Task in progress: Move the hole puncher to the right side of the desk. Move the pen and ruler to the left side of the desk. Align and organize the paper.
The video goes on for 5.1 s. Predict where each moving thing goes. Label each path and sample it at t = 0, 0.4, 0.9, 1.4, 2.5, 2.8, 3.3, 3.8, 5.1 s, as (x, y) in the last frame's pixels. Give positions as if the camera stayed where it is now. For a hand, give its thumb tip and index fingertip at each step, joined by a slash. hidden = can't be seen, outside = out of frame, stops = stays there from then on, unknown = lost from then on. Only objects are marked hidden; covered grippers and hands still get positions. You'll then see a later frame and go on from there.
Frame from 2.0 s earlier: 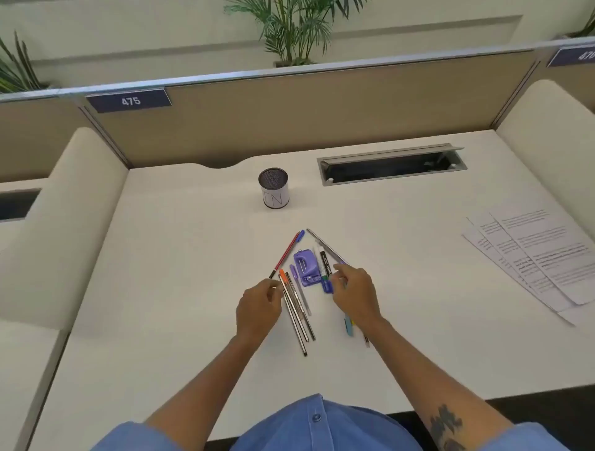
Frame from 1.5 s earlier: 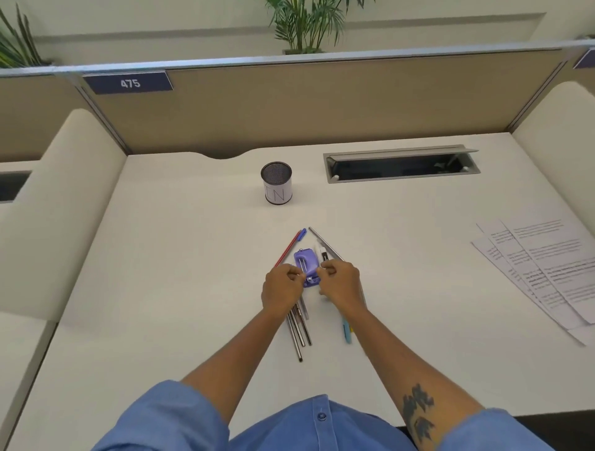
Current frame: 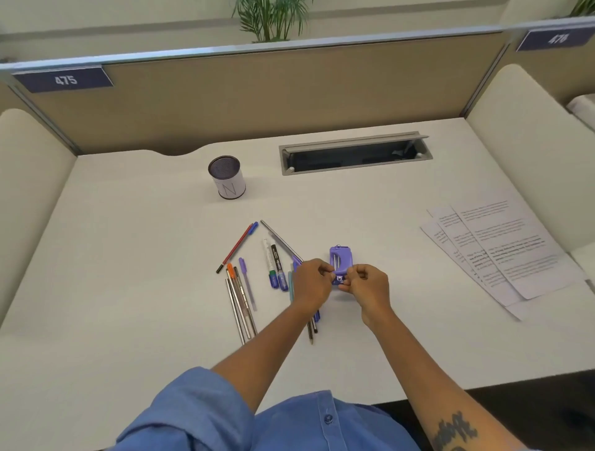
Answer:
purple hole puncher: (341, 263) (357, 270) stops
bunch of pens and pencils: (271, 282) (271, 282) (271, 282) (273, 286) (69, 343) (52, 344) (49, 341) (38, 338) (38, 338)
stack of printed papers: (500, 249) (500, 249) (500, 249) (500, 249) (500, 249) (500, 249) (500, 249) (500, 249) (486, 248)
left hand: (329, 275)/(329, 271) (346, 279)/(346, 277) (284, 272)/(286, 266) (251, 282)/(248, 251) (36, 343)/(29, 314) (25, 339)/(21, 310) (16, 338)/(16, 310) (103, 306)/(85, 280) (419, 258)/(407, 226)
right hand: (352, 271)/(347, 272) (370, 278)/(364, 279) (319, 285)/(328, 270) (264, 289)/(263, 252) (39, 340)/(48, 310) (24, 338)/(30, 306) (56, 323)/(57, 288) (193, 291)/(195, 263) (494, 255)/(509, 241)

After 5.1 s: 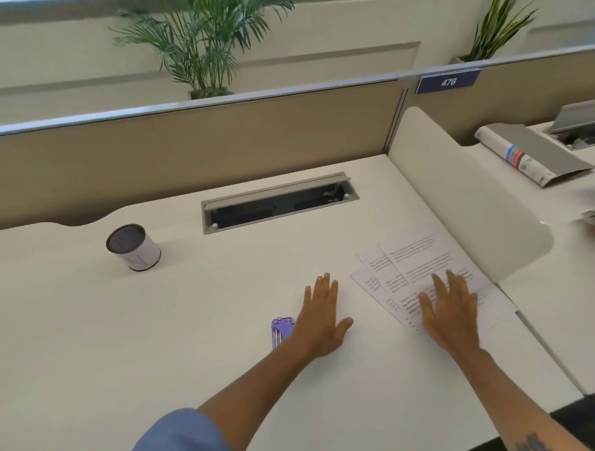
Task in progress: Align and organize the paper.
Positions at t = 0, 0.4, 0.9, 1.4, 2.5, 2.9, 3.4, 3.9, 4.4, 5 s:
stack of printed papers: (428, 279) (413, 299) (393, 318) (384, 329) outside outside outside outside outside outside
left hand: (348, 315)/(333, 279) (362, 305)/(339, 270) (351, 304)/(321, 262) (354, 323)/(341, 310) (211, 366)/(219, 342) (145, 350)/(151, 334) (123, 371)/(129, 351) (103, 367)/(114, 354) (14, 379)/(64, 347) (116, 395)/(109, 383)
right hand: (425, 298)/(437, 280) (413, 320)/(420, 304) (390, 340)/(393, 321) (372, 356)/(374, 339) (250, 350)/(260, 328) (197, 339)/(208, 313) (200, 351)/(210, 338) (197, 371)/(210, 351) (210, 355)/(220, 339) (238, 368)/(238, 376)

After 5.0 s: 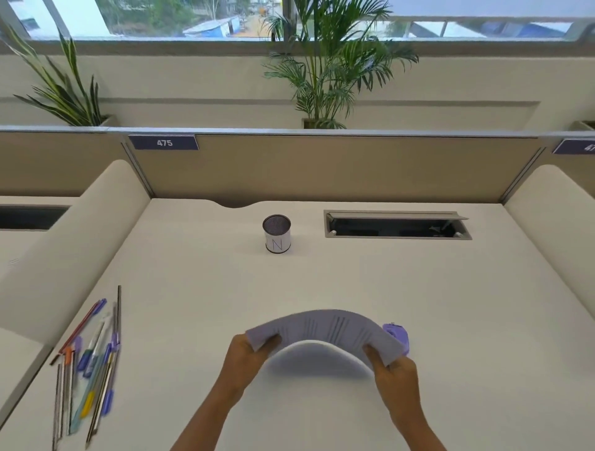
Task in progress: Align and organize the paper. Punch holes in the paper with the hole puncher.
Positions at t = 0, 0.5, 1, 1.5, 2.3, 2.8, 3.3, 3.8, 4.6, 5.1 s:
stack of printed papers: (325, 335) (311, 321) (335, 329) (328, 337) (298, 311) (322, 316) (322, 340) (296, 321) (417, 331) (469, 360)
left hand: (279, 336)/(281, 324) (263, 332)/(267, 328) (285, 346)/(279, 328) (312, 324)/(315, 311) (285, 323)/(274, 303) (271, 318)/(267, 294) (274, 346)/(279, 342) (261, 342)/(259, 341) (334, 321)/(361, 339) (378, 326)/(408, 322)
right hand: (367, 350)/(374, 354) (376, 348)/(371, 341) (353, 333)/(365, 323) (342, 343)/(342, 337) (342, 346)/(343, 334) (377, 315)/(374, 310) (364, 352)/(371, 360) (363, 345)/(357, 335) (431, 346)/(438, 338) (493, 371)/(495, 363)

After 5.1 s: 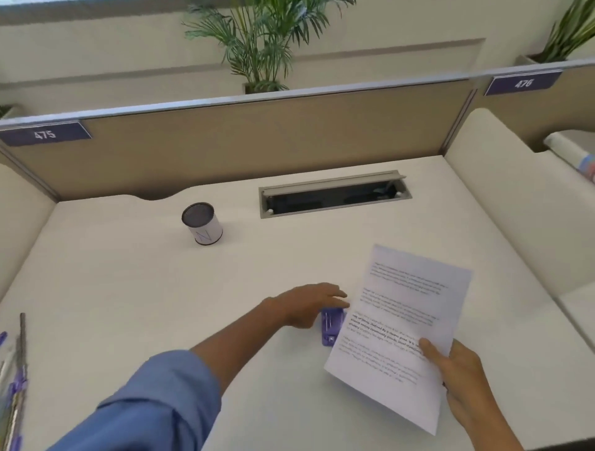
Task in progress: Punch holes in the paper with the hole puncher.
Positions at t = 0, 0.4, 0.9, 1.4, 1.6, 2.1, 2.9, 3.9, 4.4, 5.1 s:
purple hole puncher: (334, 325) (334, 324) (297, 311) (266, 339) (265, 340) (264, 340) (268, 337) (269, 329) (270, 332) (275, 333)
stack of printed papers: (400, 330) (405, 337) (371, 342) (327, 349) (322, 350) (319, 348) (312, 343) (312, 344) (312, 345) (333, 340)
left hand: (314, 308)/(345, 298) (325, 311)/(336, 307) (292, 312)/(273, 314) (264, 336)/(248, 349) (262, 332)/(250, 331) (262, 331)/(256, 333) (264, 310)/(255, 322) (260, 306)/(246, 282) (262, 306)/(246, 285) (266, 299)/(245, 288)
right hand: (421, 339)/(424, 329) (426, 347)/(427, 337) (392, 350)/(394, 337) (348, 351)/(348, 336) (344, 350)/(343, 336) (341, 347)/(340, 333) (333, 342)/(331, 328) (332, 339)/(329, 325) (333, 340)/(328, 326) (354, 338)/(349, 325)

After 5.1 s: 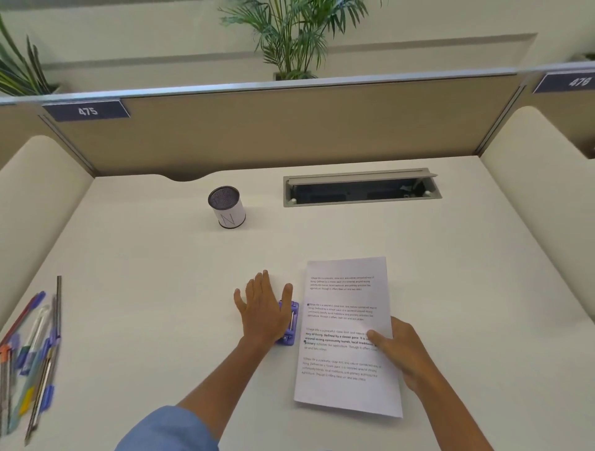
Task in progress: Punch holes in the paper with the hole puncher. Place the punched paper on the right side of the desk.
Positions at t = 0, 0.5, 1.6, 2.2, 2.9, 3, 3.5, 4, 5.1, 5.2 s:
stack of printed papers: (348, 333) (353, 314) (351, 313) (421, 286) (430, 279) (422, 277) (399, 276) (429, 271) (453, 314) (464, 316)
left hand: (284, 286)/(264, 273) (314, 297)/(277, 265) (302, 300)/(303, 299) (386, 281)/(377, 272) (383, 285)/(390, 281) (381, 286)/(387, 278) (382, 296)/(373, 278) (359, 261)/(356, 252) (386, 285)/(359, 264) (410, 297)/(377, 270)
right hand: (369, 333)/(366, 320) (376, 313)/(376, 297) (386, 321)/(392, 302) (457, 302)/(456, 290) (437, 300)/(444, 288) (436, 309)/(441, 301) (437, 315)/(440, 298) (478, 303)/(481, 302) (471, 349)/(482, 340) (477, 350)/(486, 342)

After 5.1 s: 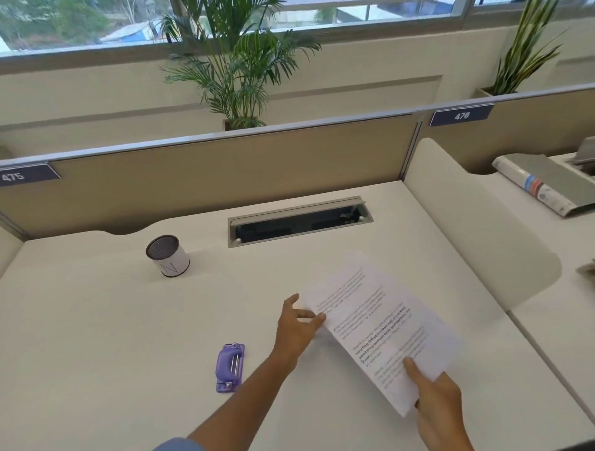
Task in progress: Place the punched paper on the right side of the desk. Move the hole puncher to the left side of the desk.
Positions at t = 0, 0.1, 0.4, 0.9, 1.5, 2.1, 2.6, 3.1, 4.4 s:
purple hole puncher: (230, 367) (230, 367) (230, 367) (230, 367) (230, 367) (230, 367) (230, 367) (223, 370) (177, 370)
stack of printed papers: (381, 330) (392, 331) (414, 321) (430, 315) (432, 319) (428, 317) stops
left hand: (322, 312)/(299, 294) (345, 320)/(317, 298) (391, 332)/(376, 302) (420, 349)/(411, 319) (425, 371)/(394, 341) (335, 364)/(315, 321) (227, 352)/(207, 332) (213, 363)/(212, 357) (170, 376)/(175, 368)
right hand: (404, 362)/(413, 351) (410, 362)/(419, 352) (425, 349)/(438, 341) (440, 343)/(454, 340) (445, 369)/(454, 375) (348, 366)/(373, 348) (263, 367)/(277, 339) (245, 366)/(244, 358) (195, 369)/(193, 365)

